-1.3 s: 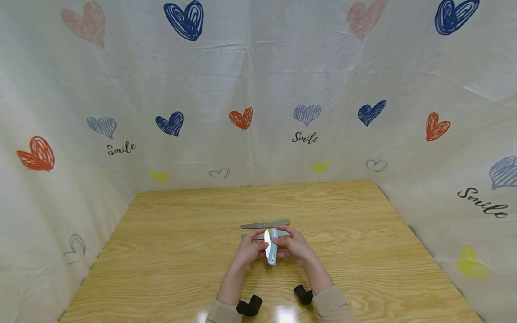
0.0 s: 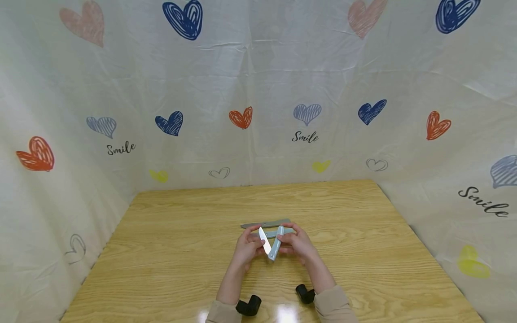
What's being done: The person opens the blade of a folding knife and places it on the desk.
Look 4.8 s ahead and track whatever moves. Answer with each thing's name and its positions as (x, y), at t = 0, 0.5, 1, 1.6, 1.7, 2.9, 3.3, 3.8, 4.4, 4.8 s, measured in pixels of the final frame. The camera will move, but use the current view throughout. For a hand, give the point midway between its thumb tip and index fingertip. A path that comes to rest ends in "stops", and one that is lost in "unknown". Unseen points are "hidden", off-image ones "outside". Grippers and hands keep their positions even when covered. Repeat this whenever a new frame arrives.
light blue folding knife: (274, 250) (274, 249) (273, 245) (272, 240) (272, 239) (269, 233) (269, 231) (269, 231) (269, 232) (268, 236)
left hand: (260, 236) (258, 235) (254, 233) (251, 230) (249, 230) (245, 230) (244, 231) (243, 233) (243, 236) (241, 239)
right hand: (278, 233) (280, 231) (282, 228) (285, 227) (285, 226) (287, 225) (288, 226) (289, 227) (289, 228) (286, 234)

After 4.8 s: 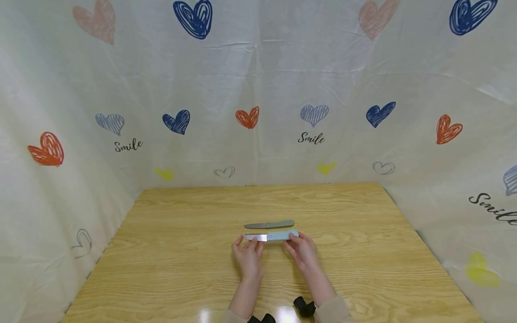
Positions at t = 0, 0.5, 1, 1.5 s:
left hand: (245, 239) (244, 245) (244, 250) (245, 250)
right hand: (290, 235) (296, 240) (297, 245) (295, 246)

